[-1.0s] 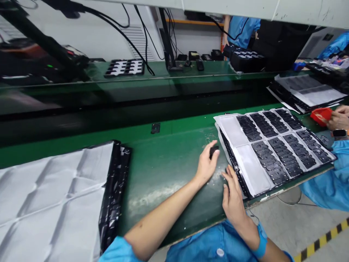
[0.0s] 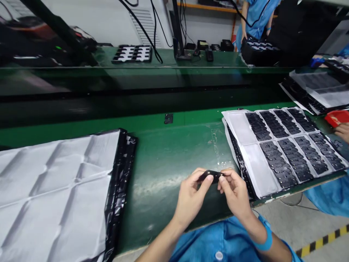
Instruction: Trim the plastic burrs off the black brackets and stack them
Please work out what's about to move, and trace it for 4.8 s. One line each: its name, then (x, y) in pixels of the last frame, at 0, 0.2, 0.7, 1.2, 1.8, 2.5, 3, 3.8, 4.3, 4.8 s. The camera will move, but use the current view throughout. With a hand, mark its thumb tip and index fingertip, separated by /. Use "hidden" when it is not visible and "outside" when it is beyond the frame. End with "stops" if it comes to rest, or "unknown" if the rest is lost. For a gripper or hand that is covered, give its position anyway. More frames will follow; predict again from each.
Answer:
black plastic bracket: (212, 176) (208, 180) (205, 176) (198, 177) (202, 176) (201, 178) (202, 179) (201, 181) (202, 181) (205, 181)
left hand: (214, 175)/(215, 182) (209, 181)/(211, 190) unknown
right hand: (220, 176)/(218, 179) (218, 175)/(214, 178) (211, 167)/(209, 173) (205, 175)/(202, 174) (208, 174)/(203, 176) (209, 179)/(200, 179) (210, 181)/(202, 180) (210, 182)/(200, 180) (211, 184)/(200, 183) (213, 182)/(205, 179)

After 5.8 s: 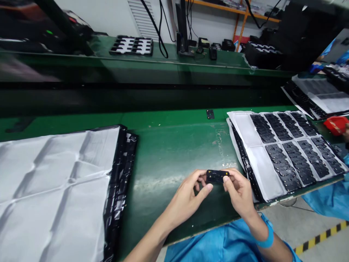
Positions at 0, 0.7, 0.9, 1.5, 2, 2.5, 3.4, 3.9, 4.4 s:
black plastic bracket: (217, 177) (220, 178) (218, 179) (219, 183) (216, 185) (215, 186) (213, 189) (205, 191) (176, 156)
left hand: (213, 182)/(211, 182) (214, 180)/(216, 189) (213, 182)/(216, 186) (211, 184)/(211, 199) (208, 182)/(210, 195) (207, 181)/(210, 195) (208, 185)/(207, 202) (204, 185)/(202, 202) (178, 151)/(175, 155)
right hand: (225, 176)/(219, 176) (227, 175)/(220, 174) (226, 176)/(219, 178) (226, 175)/(219, 180) (224, 180)/(216, 183) (224, 181)/(216, 184) (221, 180)/(214, 186) (213, 179)/(210, 189) (210, 188)/(203, 179)

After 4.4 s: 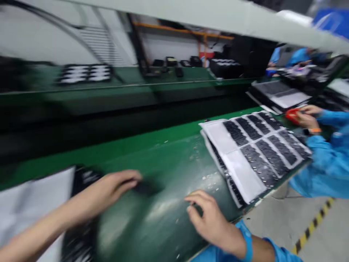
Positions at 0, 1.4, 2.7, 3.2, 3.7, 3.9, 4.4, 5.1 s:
black plastic bracket: (144, 187) (139, 170) stops
black plastic bracket: outside outside outside (87, 205) (169, 235) (176, 214) (192, 205) (195, 206)
left hand: (145, 180)/(143, 185) (209, 181)/(207, 165) (51, 155)/(37, 154) (77, 147)/(67, 144) (173, 238)/(166, 257) (176, 218)/(181, 231) (188, 210)/(187, 228) (191, 212)/(193, 222)
right hand: (190, 209)/(181, 203) (222, 182)/(223, 165) unknown

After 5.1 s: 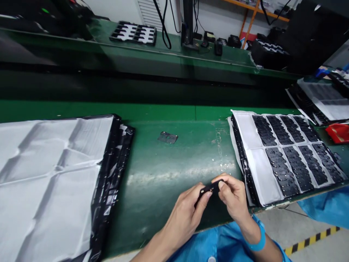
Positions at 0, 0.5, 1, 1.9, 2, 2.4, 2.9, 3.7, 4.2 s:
black plastic bracket: (212, 188) (212, 188) (214, 181) (217, 182) (217, 183) (216, 183) (221, 178) (224, 182) (221, 183)
left hand: (209, 193)/(209, 202) (208, 192)/(206, 204) (210, 184)/(207, 197) (207, 178)/(205, 191) (207, 176)/(204, 190) (206, 176)/(204, 190) (212, 185)/(216, 186) (217, 178)/(220, 193) (213, 178)/(216, 194)
right hand: (218, 182)/(211, 187) (219, 181)/(211, 187) (220, 185)/(215, 180) (225, 185)/(215, 183) (225, 185)/(215, 183) (224, 186)/(214, 185) (228, 180)/(223, 184) (231, 181)/(222, 176) (229, 183)/(221, 179)

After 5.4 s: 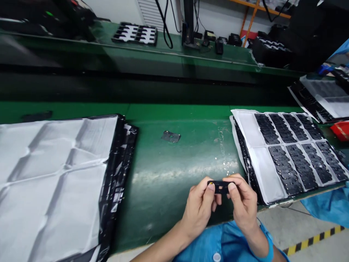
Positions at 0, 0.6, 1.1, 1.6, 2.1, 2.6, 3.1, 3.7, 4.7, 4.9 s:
black plastic bracket: (171, 136) (171, 136) (171, 136) (171, 136) (171, 136) (171, 136) (171, 136) (171, 136) (208, 183) (216, 188)
black plastic bracket: (220, 187) (215, 190) (214, 194) (217, 194) (216, 190) (216, 191) (213, 193) (172, 140) (210, 177) (216, 181)
left hand: (215, 182)/(218, 199) (206, 180)/(209, 201) (206, 189)/(209, 211) (209, 192)/(209, 212) (212, 199)/(215, 205) (211, 188)/(211, 199) (206, 188)/(207, 202) (171, 136)/(169, 138) (210, 192)/(203, 180) (215, 197)/(204, 189)
right hand: (232, 184)/(222, 184) (223, 188)/(215, 182) (223, 189)/(214, 193) (226, 184)/(216, 192) (223, 185)/(216, 185) (225, 185)/(218, 185) (222, 188)/(213, 187) (200, 179)/(195, 172) (215, 177)/(212, 178) (222, 183)/(219, 182)

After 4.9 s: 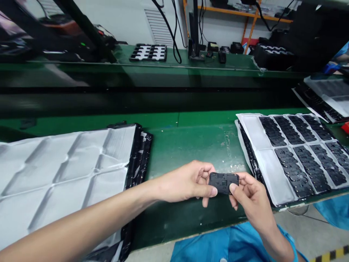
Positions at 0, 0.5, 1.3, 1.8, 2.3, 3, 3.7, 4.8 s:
black plastic bracket: (224, 186) (244, 192) (266, 193) (281, 189) (288, 197) (280, 193) (274, 195) (271, 191)
black plastic bracket: (224, 181) (239, 187) (260, 187) (277, 185) (283, 190) (279, 187) (273, 183) (267, 169)
left hand: (224, 195)/(213, 188) (235, 196)/(232, 190) (259, 183)/(251, 185) (280, 178)/(282, 179) (275, 187)/(279, 178) (275, 187)/(280, 178) (269, 187)/(274, 178) (269, 167)/(269, 166)
right hand: (230, 182)/(227, 182) (240, 204)/(240, 183) (256, 214)/(258, 191) (292, 212)/(288, 203) (298, 206)/(292, 200) (294, 205)/(289, 199) (284, 208)/(270, 194) (284, 205)/(266, 197)

